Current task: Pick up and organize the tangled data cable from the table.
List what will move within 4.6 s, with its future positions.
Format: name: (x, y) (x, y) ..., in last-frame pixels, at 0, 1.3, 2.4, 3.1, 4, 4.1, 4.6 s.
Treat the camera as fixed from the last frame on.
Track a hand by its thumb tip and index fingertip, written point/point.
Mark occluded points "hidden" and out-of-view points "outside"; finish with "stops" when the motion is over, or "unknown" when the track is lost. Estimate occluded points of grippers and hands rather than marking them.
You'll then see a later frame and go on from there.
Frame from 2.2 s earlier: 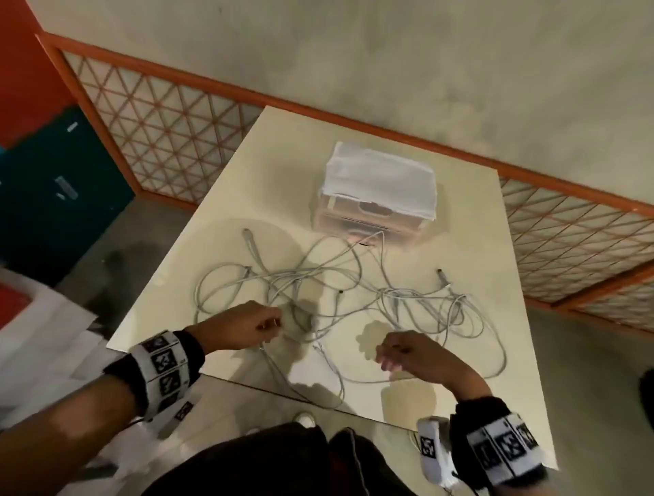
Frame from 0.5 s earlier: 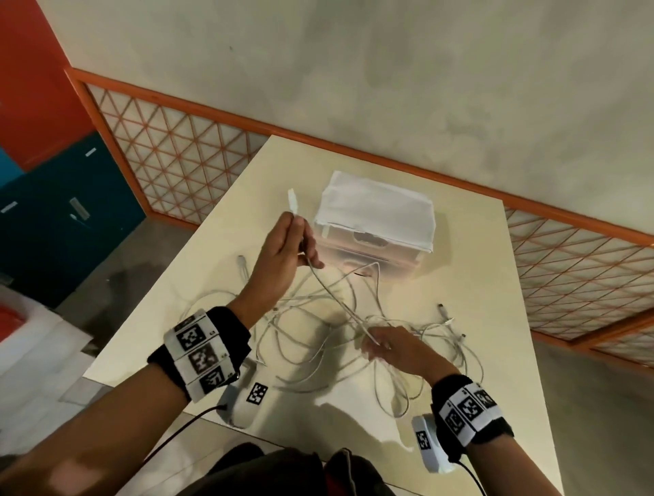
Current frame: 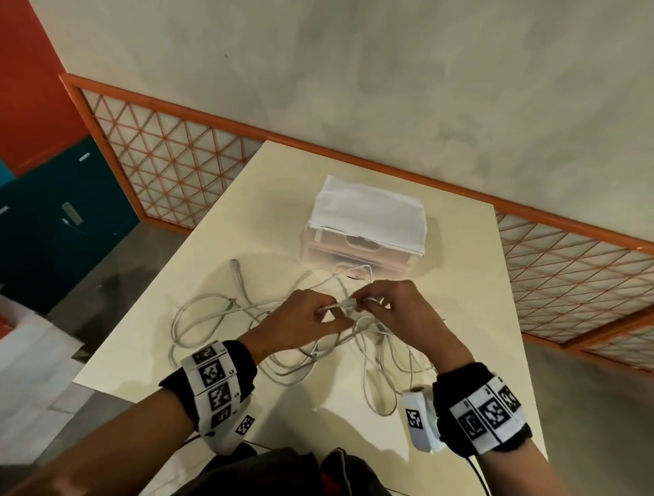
bunch of white data cables: (342, 327) (352, 333) (346, 330) (352, 325) (353, 341) (352, 340) (342, 341)
left hand: (353, 320)/(340, 321) (337, 280)/(325, 290) (350, 302)/(344, 293) (327, 291)/(317, 294) (321, 403)/(298, 398) (322, 394)/(300, 397) (316, 335)/(314, 349)
right hand: (363, 302)/(351, 301) (384, 320)/(383, 323) (363, 289)/(364, 291) (422, 290)/(417, 296) (436, 406)/(426, 398) (449, 396)/(427, 383) (371, 386)/(372, 384)

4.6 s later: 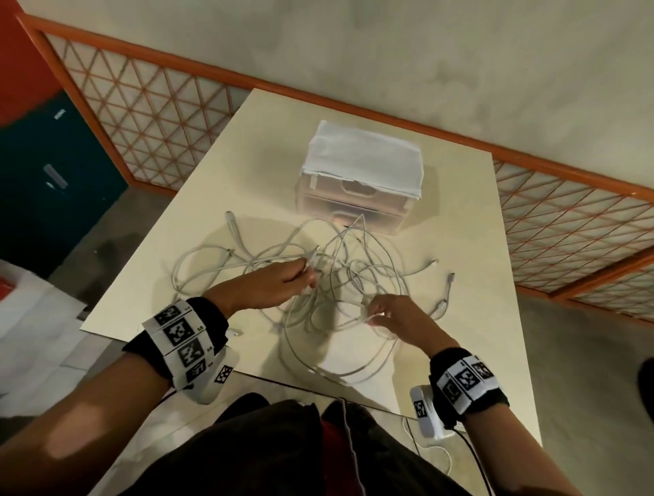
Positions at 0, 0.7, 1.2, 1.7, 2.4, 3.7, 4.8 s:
bunch of white data cables: (340, 281) (331, 273) (330, 266) (348, 272) (355, 260) (350, 268) (343, 282)
left hand: (315, 273)/(313, 288) (329, 200)/(336, 225) (330, 189)/(336, 214) (328, 226)/(309, 218) (270, 190)/(266, 178) (282, 181)/(282, 169) (244, 298)/(223, 304)
right hand: (369, 323)/(370, 321) (322, 248)/(317, 219) (288, 284)/(288, 268) (373, 247)/(382, 268) (367, 260)/(379, 277) (405, 223)/(401, 239) (410, 304)/(416, 323)

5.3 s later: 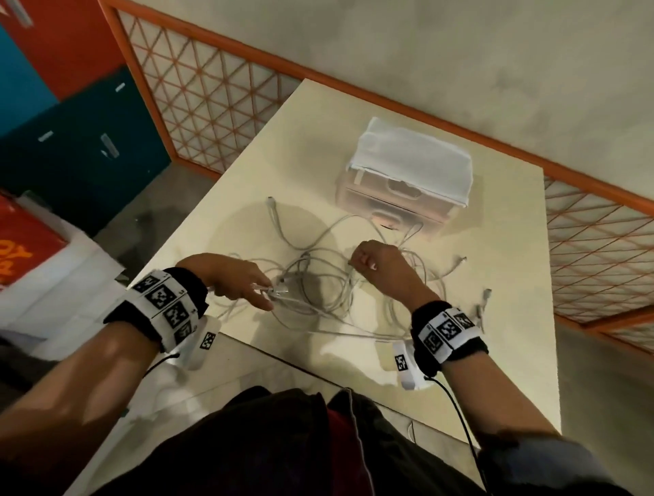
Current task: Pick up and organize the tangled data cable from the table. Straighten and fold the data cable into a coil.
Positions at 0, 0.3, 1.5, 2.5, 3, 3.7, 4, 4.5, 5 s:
bunch of white data cables: (342, 283) (328, 285) (361, 269) (370, 276) (381, 277) (372, 278) (385, 283) (413, 294) (412, 300)
left hand: (273, 307)/(258, 304) (274, 303)/(257, 312) (286, 157)/(285, 177) (296, 185)/(286, 194) (281, 210)/(280, 213) (295, 159)/(297, 181) (325, 216)/(319, 229) (312, 225)/(299, 240) (373, 246)/(362, 249)
right hand: (353, 263)/(357, 267) (329, 278)/(326, 270) (382, 255)/(391, 264) (397, 254)/(385, 261) (419, 179)/(408, 175) (388, 270)/(385, 276) (440, 215)/(421, 215) (506, 232)/(488, 227) (429, 256)/(420, 256)

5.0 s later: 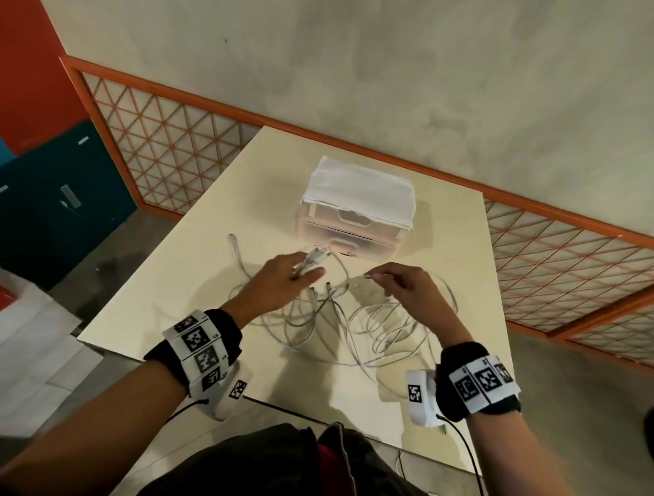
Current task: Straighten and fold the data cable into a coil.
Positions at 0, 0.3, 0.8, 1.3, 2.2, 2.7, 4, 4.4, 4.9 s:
bunch of white data cables: (363, 319) (363, 321) (371, 321) (366, 325) (345, 306) (362, 285) (381, 266) (373, 285) (372, 282)
left hand: (322, 271)/(313, 274) (321, 254)/(317, 271) (316, 265)/(303, 274) (301, 216)/(296, 247) (325, 290)/(303, 270) (266, 186)/(266, 205) (295, 179)/(300, 206) (309, 221)/(309, 218) (341, 214)/(343, 227)
right hand: (375, 276)/(367, 277) (369, 271)/(367, 272) (433, 256)/(423, 259) (418, 315)/(402, 306) (324, 282)/(324, 276) (346, 277)/(361, 295) (383, 289)/(390, 299) (382, 252)/(389, 272) (387, 229)/(381, 243)

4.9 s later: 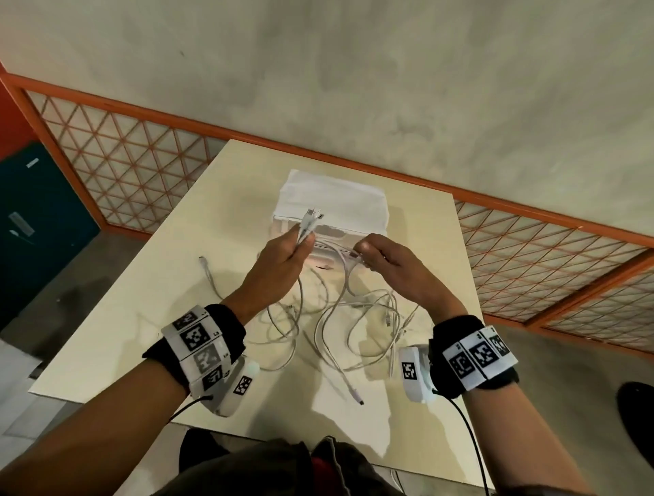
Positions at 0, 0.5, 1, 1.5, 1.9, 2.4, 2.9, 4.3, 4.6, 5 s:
bunch of white data cables: (349, 302) (340, 291) (330, 293) (325, 295) (323, 291) (322, 303) (329, 313) (298, 311) (294, 286) (306, 284)
left hand: (312, 234)/(315, 247) (288, 194)/(287, 209) (301, 221)/(299, 238) (292, 220)/(286, 231) (281, 213)/(275, 225) (223, 190)/(219, 202) (282, 237)/(279, 251) (277, 186)/(289, 218) (251, 163)/(271, 199) (208, 166)/(231, 201)
right hand: (361, 246)/(355, 260) (352, 272)/(351, 273) (367, 226)/(356, 234) (334, 242)/(335, 265) (338, 271)/(333, 271) (414, 242)/(397, 246) (375, 221)/(360, 228) (276, 276)/(271, 261) (266, 296)/(282, 316) (311, 301)/(319, 323)

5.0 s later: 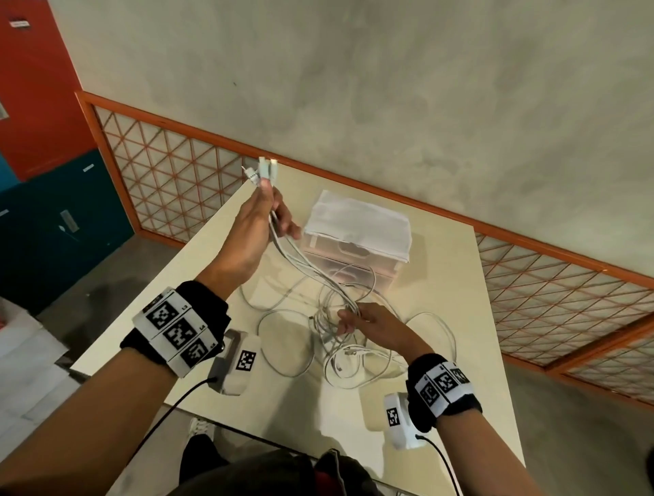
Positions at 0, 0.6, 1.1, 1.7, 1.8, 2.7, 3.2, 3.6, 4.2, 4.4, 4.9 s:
bunch of white data cables: (335, 291) (333, 307) (332, 255) (344, 259) (341, 258) (333, 271) (352, 260) (358, 256) (343, 262) (341, 255) (355, 241)
left hand: (265, 178)/(280, 210) (339, 306)/(333, 295) (310, 195)/(305, 222) (338, 210)/(328, 235) (348, 212)/(337, 240) (273, 223)/(279, 236) (326, 210)/(319, 239) (313, 188)/(309, 223) (286, 188)/(281, 228) (287, 172)/(282, 212) (274, 157)/(270, 198)
right hand: (336, 310)/(341, 333) (344, 294)/(349, 308) (385, 301)/(371, 291) (342, 300)/(364, 242) (328, 278)/(335, 236) (357, 253)/(355, 281) (341, 277)/(352, 285) (342, 293)/(370, 296) (355, 296)/(356, 311) (352, 311)/(353, 317) (385, 286)/(374, 287)

